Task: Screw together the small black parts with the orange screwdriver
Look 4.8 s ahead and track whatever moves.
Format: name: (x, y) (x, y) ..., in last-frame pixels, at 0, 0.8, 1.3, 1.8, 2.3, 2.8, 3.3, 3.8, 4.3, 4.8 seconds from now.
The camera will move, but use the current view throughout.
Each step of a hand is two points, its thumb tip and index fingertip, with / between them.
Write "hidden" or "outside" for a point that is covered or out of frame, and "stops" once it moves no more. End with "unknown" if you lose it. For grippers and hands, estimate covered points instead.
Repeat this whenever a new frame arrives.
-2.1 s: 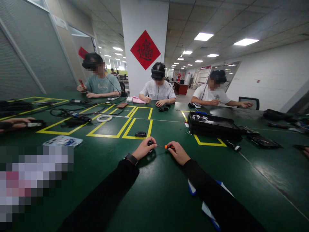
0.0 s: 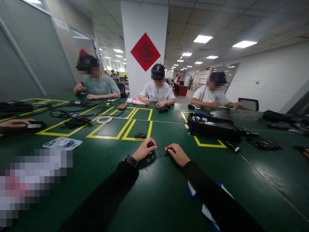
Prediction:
left hand: (157, 147)/(156, 146) (156, 147)/(156, 146) (156, 147)/(156, 146) (156, 143)/(156, 145) (154, 140)/(156, 145) stops

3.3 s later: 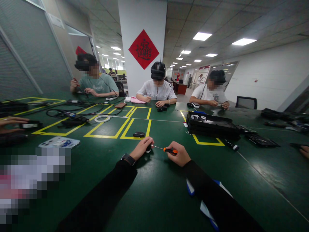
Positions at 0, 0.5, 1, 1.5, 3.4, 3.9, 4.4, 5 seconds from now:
left hand: (152, 139)/(154, 144) (152, 139)/(154, 144) (152, 138)/(154, 143) (151, 138)/(154, 143) (155, 144)/(154, 142) (155, 144)/(154, 142) (155, 145)/(155, 143) (149, 137)/(151, 140)

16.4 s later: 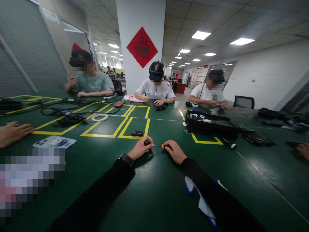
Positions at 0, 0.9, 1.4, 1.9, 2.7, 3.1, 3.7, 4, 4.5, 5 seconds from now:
right hand: (166, 147)/(164, 146) (166, 149)/(164, 147) (166, 151)/(164, 147) (165, 152)/(163, 148) (164, 153)/(163, 146) (165, 149)/(164, 148) stops

